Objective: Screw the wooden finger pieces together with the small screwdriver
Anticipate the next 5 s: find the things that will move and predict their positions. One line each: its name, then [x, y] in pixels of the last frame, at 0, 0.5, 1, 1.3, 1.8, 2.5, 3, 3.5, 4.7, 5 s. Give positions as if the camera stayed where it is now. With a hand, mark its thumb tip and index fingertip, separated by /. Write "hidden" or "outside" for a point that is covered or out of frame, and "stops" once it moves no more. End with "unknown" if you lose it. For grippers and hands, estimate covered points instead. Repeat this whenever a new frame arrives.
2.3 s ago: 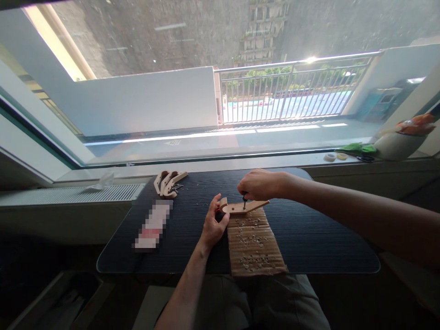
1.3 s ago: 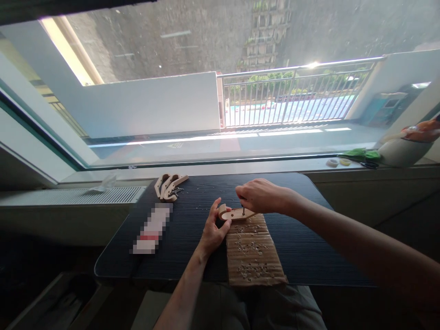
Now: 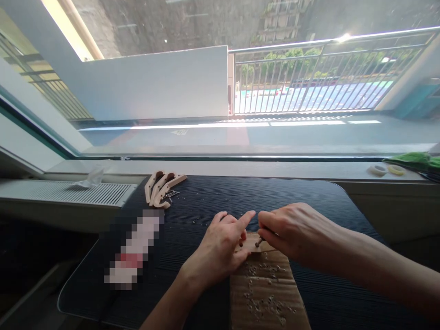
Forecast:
small black screwdriver: [261, 239] [265, 240] [261, 252] [264, 251] [263, 249] [262, 250] [263, 249] [265, 252] stops
curved wooden finger piece: [253, 244] [253, 247] [254, 250] stops
left hand: [248, 248]/[258, 213] [242, 254]/[230, 201] [238, 260]/[224, 216] [236, 260]/[234, 234] [236, 259]/[237, 240] stops
right hand: [266, 230]/[274, 238] [278, 236]/[273, 242] [263, 244]/[264, 241] [276, 246]/[268, 247] [269, 247]/[270, 242] [268, 247]/[270, 245] [268, 245]/[268, 247] [273, 247]/[266, 247] [269, 243]/[269, 245] [274, 245]/[267, 243]

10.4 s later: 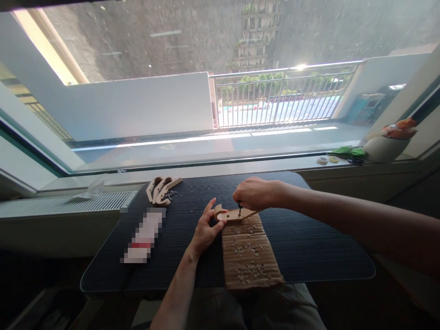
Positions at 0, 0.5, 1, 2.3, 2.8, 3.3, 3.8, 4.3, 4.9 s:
left hand: [225, 221]/[224, 210] [224, 221]/[226, 212] [224, 220]/[225, 212] [225, 222]/[217, 199] [227, 225]/[227, 209] [228, 223]/[221, 202] [227, 224]/[224, 205] [228, 224]/[222, 202] [228, 224]/[221, 202]

